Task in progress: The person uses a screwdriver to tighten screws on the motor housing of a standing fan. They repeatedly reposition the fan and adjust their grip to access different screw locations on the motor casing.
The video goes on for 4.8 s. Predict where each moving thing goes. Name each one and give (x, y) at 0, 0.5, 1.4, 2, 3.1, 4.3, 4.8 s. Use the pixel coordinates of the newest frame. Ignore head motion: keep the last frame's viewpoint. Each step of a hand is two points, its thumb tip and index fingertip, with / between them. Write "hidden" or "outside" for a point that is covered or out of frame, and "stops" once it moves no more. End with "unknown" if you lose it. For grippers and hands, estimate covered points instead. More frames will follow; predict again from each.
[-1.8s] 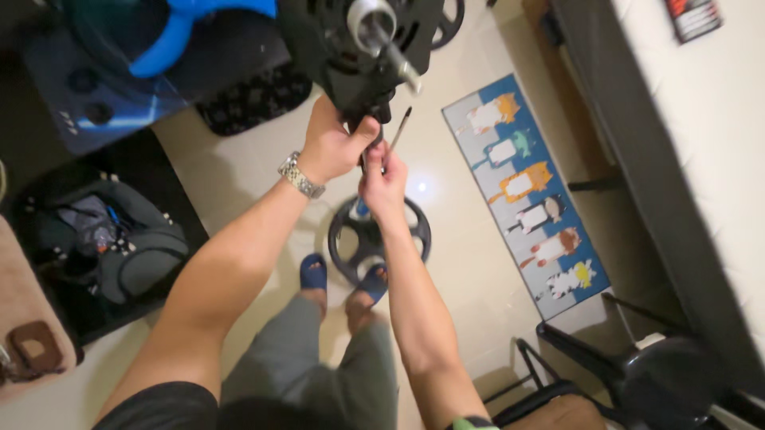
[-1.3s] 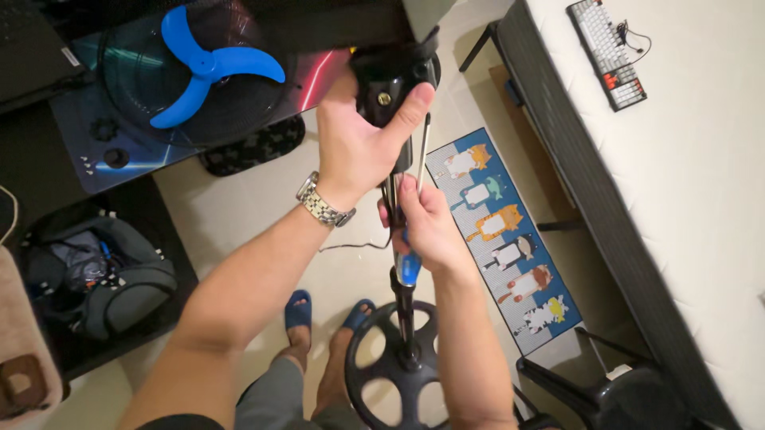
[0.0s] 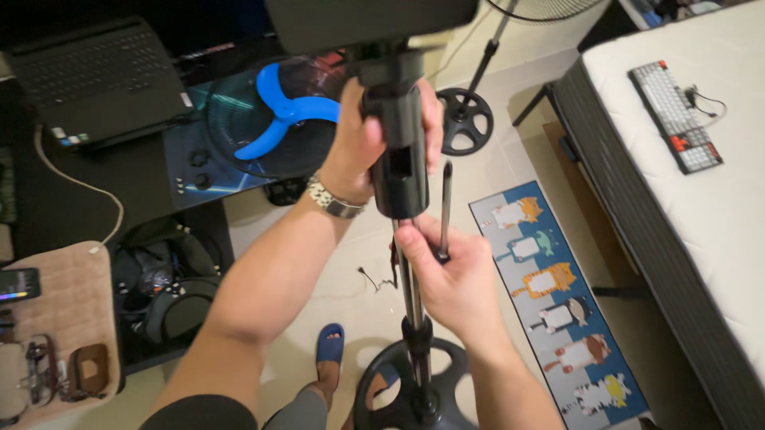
black standing fan: (400, 161) (361, 159) (470, 163) (414, 170) (372, 188) (386, 176) (385, 170)
blue-handled screwdriver: (443, 233) (403, 247) (407, 275) (409, 286) (421, 271) (410, 194) (408, 183)
black vented motor cover: hidden (264, 45) (427, 178) (433, 213) (384, 219) hidden hidden
left hand: (368, 134)/(428, 118) (293, 176)/(381, 176) (478, 267)/(352, 142) (417, 251)/(417, 230) (397, 243)/(391, 225) (402, 166)/(397, 154) (400, 163)/(384, 145)
right hand: (402, 230)/(398, 236) (366, 246)/(368, 237) (390, 259)/(396, 245) (401, 262)/(399, 253) (418, 247)/(416, 247) (403, 208)/(410, 180) (402, 197)/(413, 170)

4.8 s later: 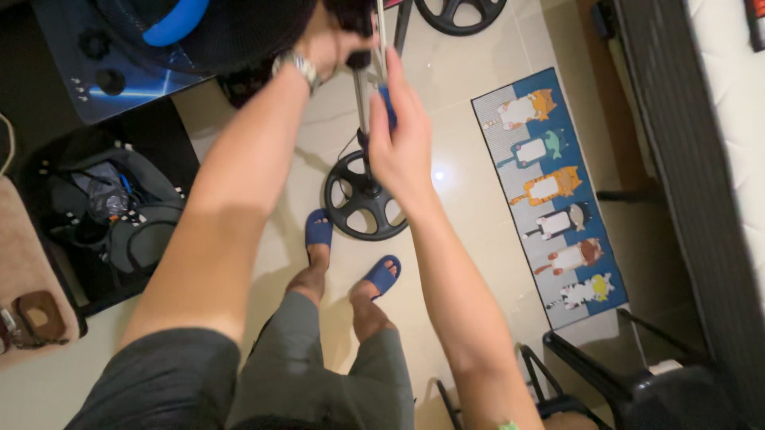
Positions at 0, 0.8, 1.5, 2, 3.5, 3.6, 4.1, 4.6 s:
black standing fan: (357, 57) (349, 92) (334, 83) (342, 83) (395, 160) (412, 168) (425, 160) (413, 167)
blue-handled screwdriver: (384, 78) (375, 196) (342, 124) (418, 188) (512, 345) (496, 311) (504, 210) (501, 291)
black vented motor cover: hidden (342, 89) (306, 45) (331, 71) (425, 218) (426, 217) (431, 204) (425, 211)
left hand: (378, 46)/(354, 17) (391, 152)/(379, 129) (367, 120)/(359, 101) (382, 133)/(372, 115) (347, 143)/(356, 130) (368, 115)/(378, 114) (414, 97)/(413, 112) (398, 95)/(392, 95)
right hand: (376, 101)/(392, 53) (385, 235)/(384, 188) (348, 157)/(345, 111) (412, 211)/(416, 177) (469, 322)/(468, 318) (470, 289)/(475, 288) (449, 208)/(462, 233) (492, 323)/(495, 283)

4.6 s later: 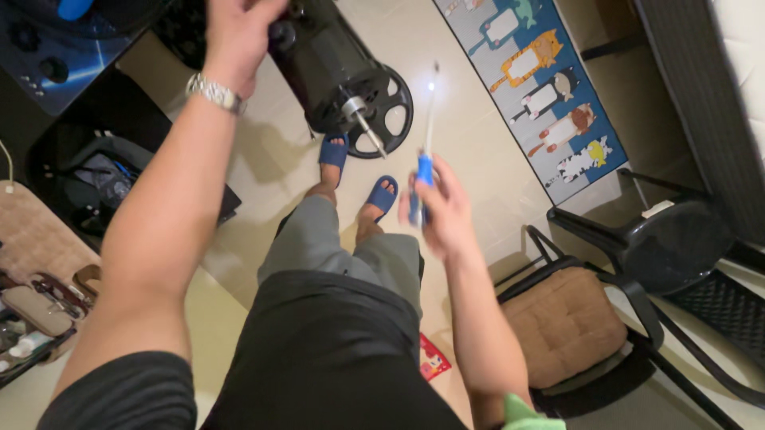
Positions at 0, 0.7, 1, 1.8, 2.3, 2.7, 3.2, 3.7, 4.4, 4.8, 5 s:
black standing fan: (325, 62) (368, 76) stops
blue-handled screwdriver: (426, 155) (398, 179) (398, 179) (396, 181) (408, 177) (414, 176) (412, 178) (413, 175) (415, 175) stops
left hand: outside (343, 115)/(377, 66) stops
right hand: (420, 183)/(422, 150) (417, 205)/(404, 209) (417, 202)/(403, 204) (417, 197)/(397, 203) (420, 197)/(420, 191) (430, 197)/(416, 195) (419, 201)/(427, 200) (421, 207)/(429, 190) (435, 204)/(436, 198) (436, 201)/(448, 185) (439, 202)/(437, 193)

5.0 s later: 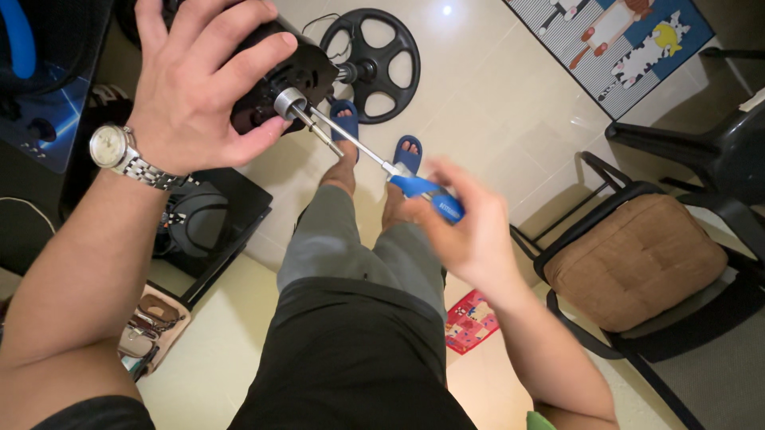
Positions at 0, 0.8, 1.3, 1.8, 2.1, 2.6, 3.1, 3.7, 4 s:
blue-handled screwdriver: (387, 167) (383, 171) (385, 171) (384, 170) (378, 179) (376, 180) (379, 179) (379, 179) (384, 172)
right hand: (419, 197)/(415, 185) (403, 196)/(407, 199) (419, 180)/(406, 202) (404, 197)/(400, 193) (401, 193)/(388, 204) (388, 206)/(389, 205) (395, 201)/(392, 198) (390, 207)/(389, 203) (402, 204)/(400, 190)

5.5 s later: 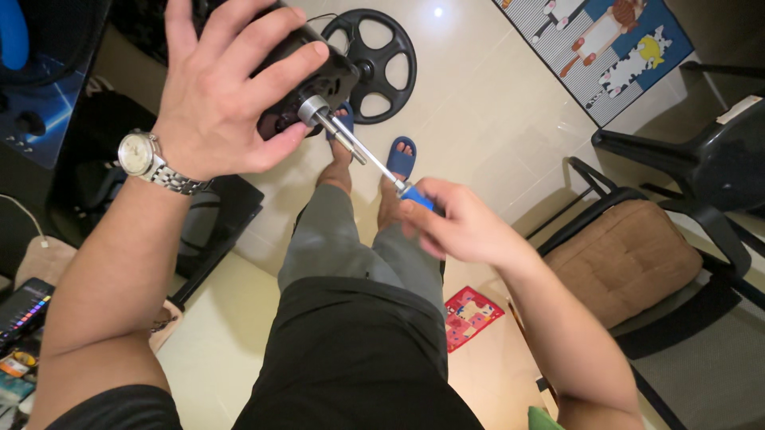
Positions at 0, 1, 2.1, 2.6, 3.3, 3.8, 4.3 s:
black standing fan: (299, 72) (271, 58) stops
blue-handled screwdriver: (396, 183) (397, 168) (407, 92) (380, 132) (417, 147) (387, 280) (66, 229)
left hand: (296, 127)/(308, 59) (305, 132)/(247, 88) (333, 137)/(333, 135) (286, 159)/(283, 161) (342, 184)/(335, 175) (262, 330)/(245, 345) outside
right hand: (407, 208)/(410, 217) (407, 190)/(423, 196) (360, 126)/(386, 117) (330, 121)/(351, 121) (376, 163)/(391, 160) (321, 301)/(351, 286) (88, 261)/(92, 253)

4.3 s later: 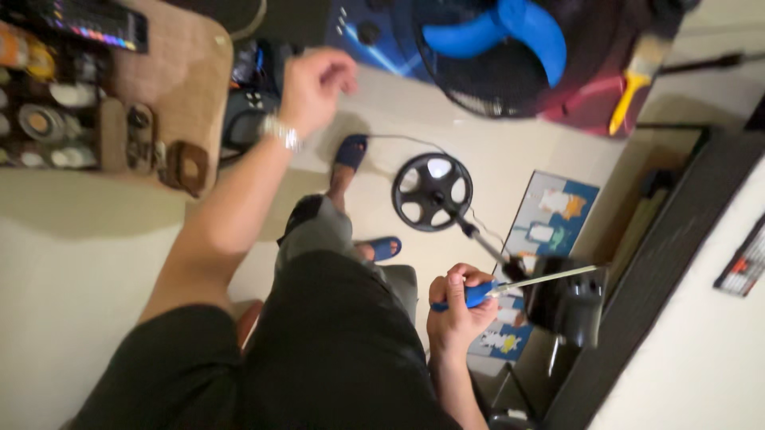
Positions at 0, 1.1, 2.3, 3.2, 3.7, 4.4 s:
blue-handled screwdriver: (504, 287) (495, 203) (540, 266) (605, 374) (619, 361) outside
black vented motor cover: (559, 337) (559, 337) (559, 337) (559, 337) (575, 346) outside
left hand: (349, 75)/(354, 74) (345, 7)/(348, 7) outside (539, 335)/(543, 320) (546, 336)/(540, 326) outside
right hand: (455, 276)/(469, 283) (446, 195)/(458, 203) (487, 242)/(496, 251) (597, 354)/(614, 342) (586, 342)/(600, 335) (575, 421)/(584, 400)

